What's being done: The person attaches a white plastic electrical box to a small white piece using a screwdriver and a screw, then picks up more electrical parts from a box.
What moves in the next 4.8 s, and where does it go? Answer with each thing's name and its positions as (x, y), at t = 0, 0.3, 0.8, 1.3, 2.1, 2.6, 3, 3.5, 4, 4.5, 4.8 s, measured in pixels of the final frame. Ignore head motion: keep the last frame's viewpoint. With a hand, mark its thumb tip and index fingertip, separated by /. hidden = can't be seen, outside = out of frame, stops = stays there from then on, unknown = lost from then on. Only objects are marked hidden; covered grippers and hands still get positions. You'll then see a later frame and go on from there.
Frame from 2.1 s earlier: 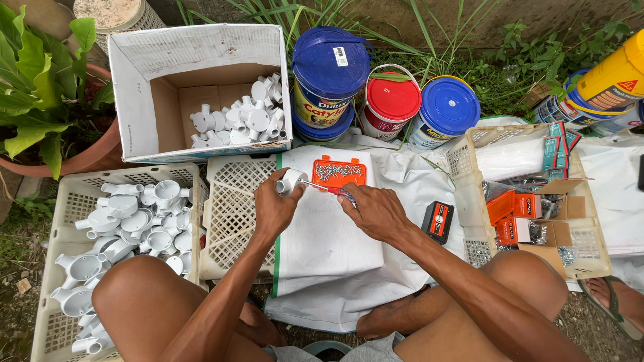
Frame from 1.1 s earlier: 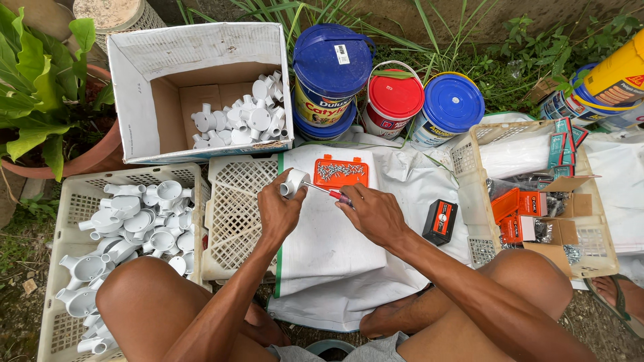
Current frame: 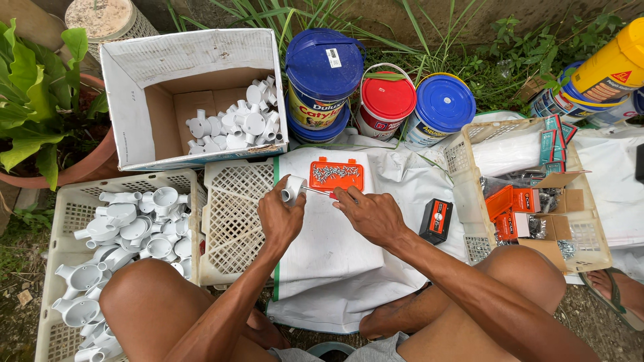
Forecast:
right hand: (338, 202)/(337, 191) (341, 201)/(335, 214) (341, 203)/(329, 189) (340, 212)/(338, 183) (338, 197)/(332, 197) (341, 197)/(328, 185) (334, 208)/(333, 189) (332, 201)/(324, 189) (335, 205)/(329, 179) (336, 202)/(331, 195) (337, 202)/(329, 199)

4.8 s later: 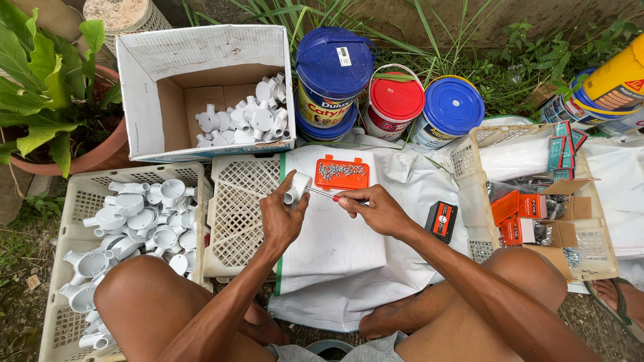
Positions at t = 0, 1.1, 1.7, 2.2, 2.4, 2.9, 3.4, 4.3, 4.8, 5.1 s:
red and blue handled screwdriver: (338, 199) (336, 189) (339, 197) (342, 201) (345, 198) (340, 209) (332, 224) stops
white plastic junction box with lid: (299, 188) (297, 190) (300, 190) (304, 191) (306, 192) (250, 127) (252, 115) hidden hidden hidden
left hand: (306, 197)/(294, 175) (309, 198)/(295, 182) (309, 198)/(296, 177) (312, 199)/(301, 176) (316, 199)/(304, 180) (251, 132)/(239, 132) (263, 119)/(241, 119) (255, 122)/(258, 120) (170, 154)/(177, 158) (132, 228)/(144, 221)
right hand: (341, 200)/(334, 196) (341, 195)/(331, 188) (342, 201)/(333, 194) (346, 200)/(340, 198) (345, 200)/(342, 200) (345, 211)/(345, 210) (334, 226)/(343, 223) (342, 233)/(349, 222) (339, 230)/(343, 216) (335, 217)/(341, 206)

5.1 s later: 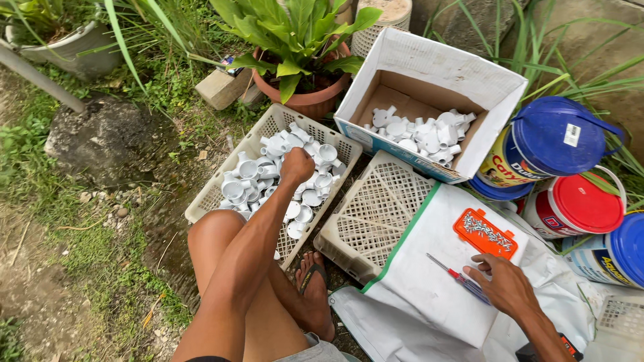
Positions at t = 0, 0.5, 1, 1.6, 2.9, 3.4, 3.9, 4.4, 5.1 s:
round white plastic lid: hidden hidden hidden hidden (444, 214) (446, 224) (447, 227) (452, 236) (452, 236)
left hand: (304, 164)/(311, 165) (294, 216)/(295, 201) (288, 215)/(289, 211) (293, 177)/(291, 185) (443, 211)/(442, 205) (447, 226)/(458, 224) (438, 253)/(465, 225) (442, 253)/(461, 228) (443, 254)/(460, 227)
right hand: (466, 268)/(474, 262) (500, 258)/(514, 271) (492, 255)/(508, 266) (484, 260)/(489, 265) (504, 284)/(506, 276) (502, 285)/(503, 277) (501, 290)/(504, 281) stops

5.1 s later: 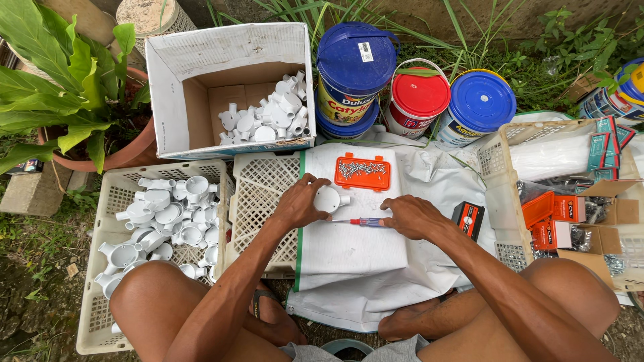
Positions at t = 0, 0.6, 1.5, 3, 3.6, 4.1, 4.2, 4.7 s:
right hand: (386, 220)/(387, 208) (384, 219)/(385, 208) (375, 173)/(370, 171) (341, 205)/(338, 202) stops

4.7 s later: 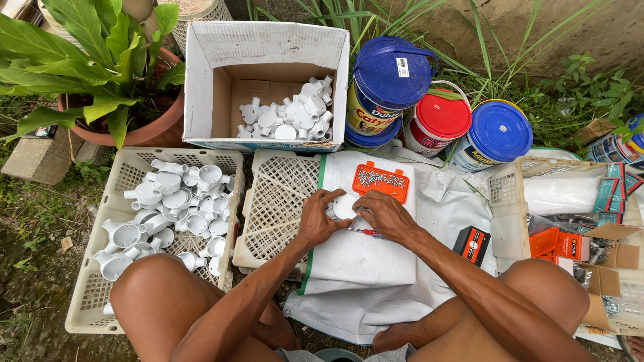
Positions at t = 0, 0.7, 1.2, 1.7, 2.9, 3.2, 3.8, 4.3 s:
red and blue handled screwdriver: (369, 232) (369, 232) (376, 239) (372, 207) (373, 204) (375, 202) (370, 207) (383, 217)
right hand: (360, 211)/(356, 207) (360, 212)/(357, 207) (385, 246)/(384, 238) (378, 211)/(374, 206) (377, 209)/(375, 201) (381, 205)/(379, 197) (375, 213)/(379, 209) (392, 222)/(395, 214)

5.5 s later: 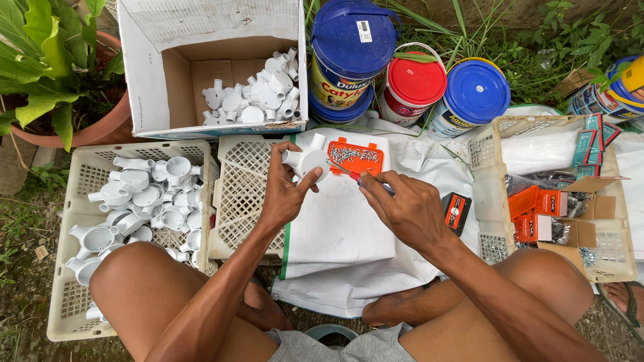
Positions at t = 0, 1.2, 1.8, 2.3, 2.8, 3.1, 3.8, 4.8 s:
round white plastic lid: (314, 166) (314, 170) (317, 172) (316, 172) (310, 169) (313, 173) (309, 175) (320, 178)
left hand: (319, 168)/(298, 150) (318, 175)/(300, 156) (318, 176)/(302, 159) (317, 178)/(308, 162) (310, 176)/(298, 161) (314, 182)/(305, 167) (307, 185)/(300, 171) (319, 186)/(309, 170)
right hand: (368, 185)/(363, 179) (368, 186)/(363, 190) (363, 187)/(365, 184) (368, 181)/(363, 196) (359, 185)/(357, 174) (357, 189)/(359, 184) (352, 186)/(347, 195) (364, 198)/(367, 178)

